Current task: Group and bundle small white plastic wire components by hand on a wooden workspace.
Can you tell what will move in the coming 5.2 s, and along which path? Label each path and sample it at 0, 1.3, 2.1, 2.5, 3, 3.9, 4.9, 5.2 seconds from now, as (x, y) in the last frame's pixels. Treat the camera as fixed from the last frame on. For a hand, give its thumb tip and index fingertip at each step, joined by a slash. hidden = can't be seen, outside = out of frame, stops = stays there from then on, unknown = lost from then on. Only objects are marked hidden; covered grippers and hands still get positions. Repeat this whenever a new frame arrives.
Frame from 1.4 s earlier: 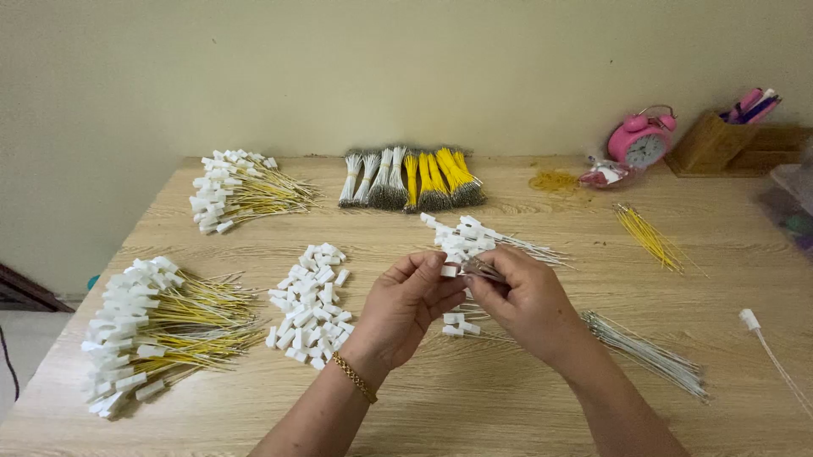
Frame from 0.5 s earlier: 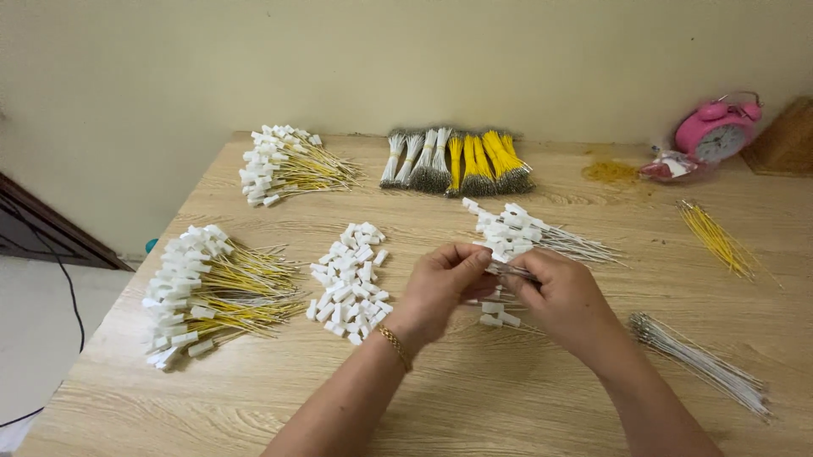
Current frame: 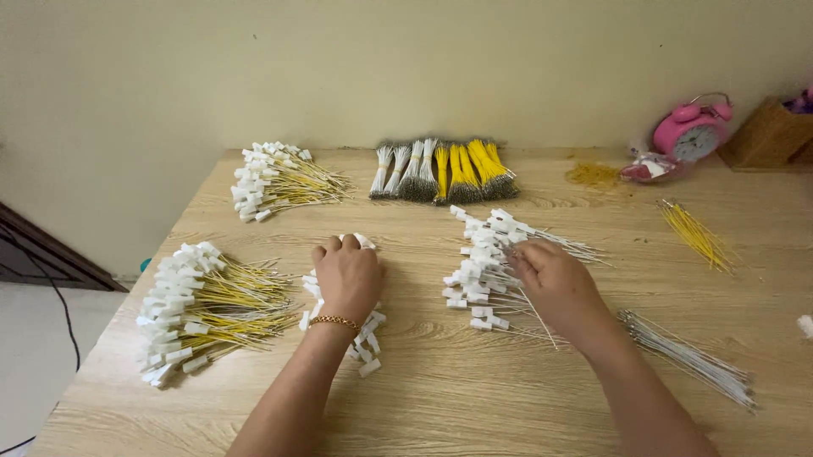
small bunch of white wires: (518, 260) (526, 255) (532, 253) (557, 242) (532, 257) (522, 267) (542, 239) (534, 250)
left hand: (376, 266)/(366, 262) (481, 256)/(487, 255) (469, 255)/(484, 238) (485, 263)/(497, 253) (464, 241)/(467, 245) (477, 252)/(472, 254) (386, 232)/(385, 225) (478, 238)/(480, 233)
right hand: (516, 265)/(510, 263) (511, 257)/(506, 267) (511, 264)/(509, 262) (534, 250)/(534, 255) (511, 262)/(514, 264) (500, 275)/(502, 273) (535, 243)/(533, 235) (517, 260)/(512, 252)

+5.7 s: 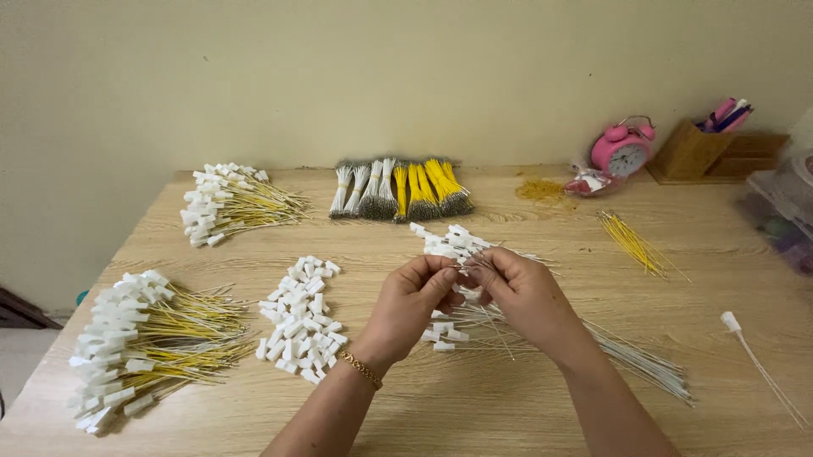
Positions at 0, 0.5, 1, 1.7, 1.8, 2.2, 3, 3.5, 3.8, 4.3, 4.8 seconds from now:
small bunch of white wires: (484, 263) (486, 269) (488, 272) (482, 276) (480, 278) (472, 279) (493, 251) (483, 272) (476, 278) (484, 272) (490, 273)
white plastic connector: (456, 268) (455, 269) (441, 261) (449, 271) (449, 271) (447, 274) hidden hidden hidden hidden hidden
left hand: (452, 270)/(458, 269) (446, 265)/(453, 265) (422, 253)/(435, 249) (431, 261)/(440, 265) (433, 261)/(439, 267) (431, 267)/(434, 273) (344, 256)/(343, 255) (444, 273)/(451, 267) (447, 274)/(449, 266) (441, 277)/(448, 272) (429, 274)/(441, 264)
right hand: (479, 270)/(466, 268) (471, 279)/(467, 273) (472, 282)/(464, 279) (467, 281)/(463, 278) (463, 282)/(459, 282) (457, 287)/(455, 287) (487, 256)/(478, 228) (467, 284)/(461, 281) (463, 285)/(459, 288) (463, 285)/(460, 280) (475, 280)/(468, 279)

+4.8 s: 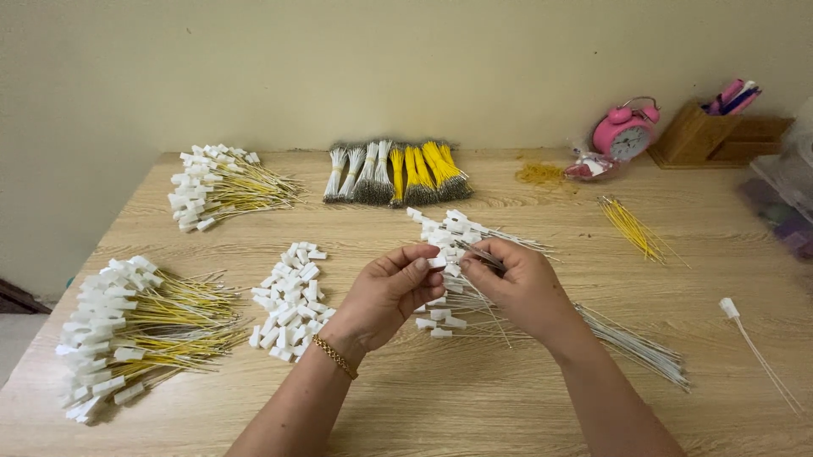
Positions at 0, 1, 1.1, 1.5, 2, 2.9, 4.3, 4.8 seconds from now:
small bunch of white wires: (485, 260) (473, 266) (464, 268) (470, 257) (468, 264) (470, 270) (451, 269) (461, 260)
white plastic connector: hidden hidden hidden hidden (408, 255) (424, 267) (420, 265) hidden
left hand: (424, 261)/(435, 251) (433, 263)/(439, 256) (424, 263)/(432, 257) (323, 251)/(325, 249) (407, 270)/(408, 251) (411, 266)/(421, 250) (416, 252)/(410, 237) (316, 247)/(312, 249)
right hand: (469, 268)/(463, 267) (462, 285)/(457, 276) (454, 283)/(452, 281) (473, 269)/(460, 265) (454, 277)/(453, 268) (453, 278)/(447, 276) (445, 280)/(438, 280) (459, 258)/(451, 258)

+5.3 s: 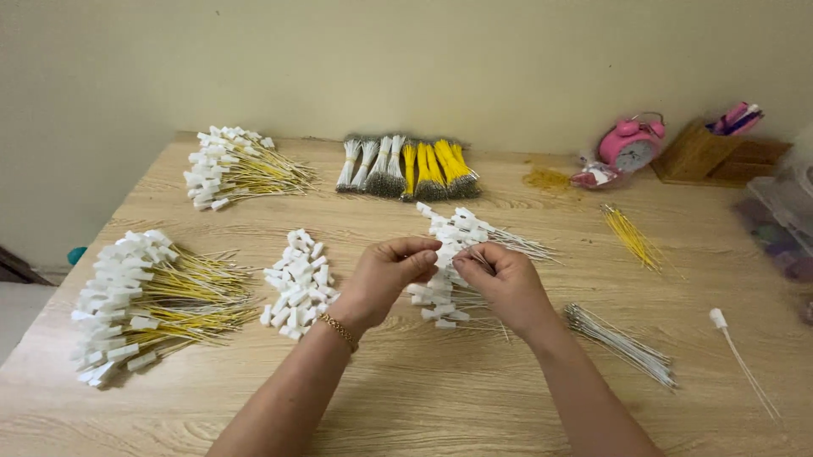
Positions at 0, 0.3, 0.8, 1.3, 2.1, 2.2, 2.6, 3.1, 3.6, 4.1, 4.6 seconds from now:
small bunch of white wires: (480, 260) (476, 265) (481, 263) (480, 266) (459, 258) (465, 254) (473, 240) (472, 251) (472, 259) (470, 260) (462, 264)
white plastic connector: hidden hidden hidden hidden hidden hidden hidden (428, 238) (436, 255) stops
left hand: (433, 256)/(437, 244) (435, 257)/(436, 254) (421, 262)/(427, 251) (419, 257)/(427, 250) (340, 246)/(332, 237) (317, 241)/(312, 245) (325, 240)/(322, 234) (423, 232)/(425, 230) (423, 238)/(424, 250) (425, 236)/(423, 250) (434, 241)/(428, 252)
right hand: (461, 269)/(459, 263) (459, 272)/(453, 274) (466, 273)/(465, 273) (465, 270)/(457, 268) (456, 267)/(449, 270) (462, 258)/(457, 261) (465, 248)/(457, 236) (456, 258)/(450, 252) (457, 265)/(462, 267) (456, 265)/(454, 265) (453, 270)/(450, 270)

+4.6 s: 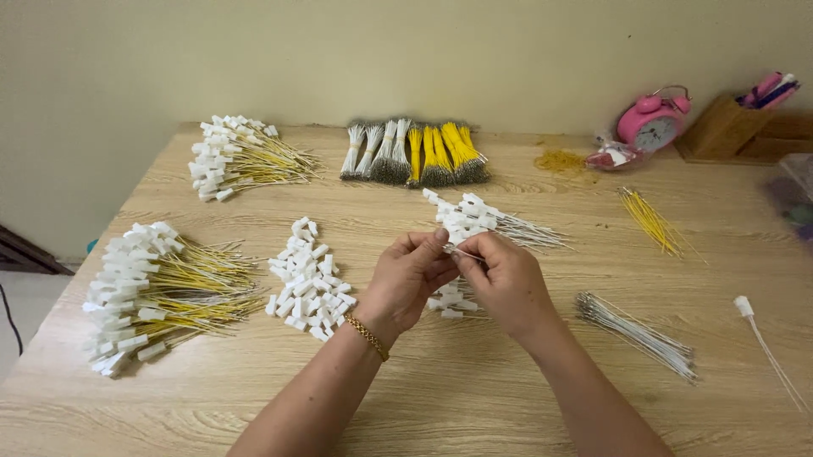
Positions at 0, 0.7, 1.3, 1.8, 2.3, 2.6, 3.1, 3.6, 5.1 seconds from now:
small bunch of white wires: (470, 255) (485, 236) (479, 254) (464, 243) (464, 237) (469, 233) (463, 233) (460, 232) (477, 230)
left hand: (441, 231)/(435, 242) (342, 252)/(325, 249) (313, 245)/(312, 251) (421, 238)/(434, 214) (431, 229)/(434, 220) (409, 220)/(416, 212) (414, 223)/(420, 218) (420, 226)/(422, 224) (342, 274)/(341, 266)
right hand: (461, 261)/(457, 261) (480, 241)/(484, 236) (471, 265)/(468, 254) (455, 258)/(451, 249) (458, 246)/(450, 241) (456, 240)/(456, 232) (450, 238)/(451, 234) (450, 236)/(451, 235) (476, 238)/(470, 231)

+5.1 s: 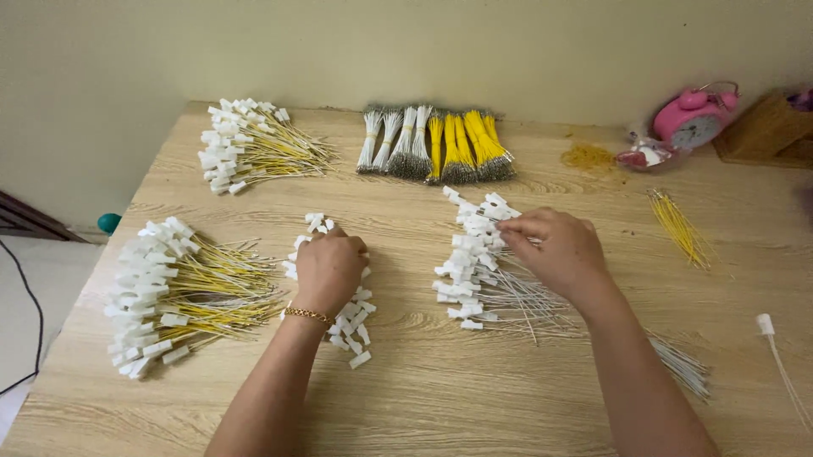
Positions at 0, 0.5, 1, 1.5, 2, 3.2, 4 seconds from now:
small bunch of white wires: (511, 228) (486, 240) (480, 250) (482, 249) (486, 259) hidden hidden
white plastic connector: hidden (438, 231) (450, 245) (447, 246) (452, 251) hidden hidden
pile of white wires with connectors: (492, 259) (492, 259) (492, 259) (492, 259) (492, 259) (497, 256) (500, 232)
left hand: (363, 262)/(362, 253) (432, 232)/(436, 224) (437, 241)/(442, 236) (434, 239)/(441, 236) (440, 241)/(444, 243) (423, 267)/(421, 246) (408, 280)/(409, 264)
right hand: (509, 237)/(503, 228) (483, 252)/(477, 245) (479, 250)/(473, 255) (479, 251)/(476, 257) (474, 263)/(473, 261) (479, 328)/(484, 242) (578, 249)/(573, 235)

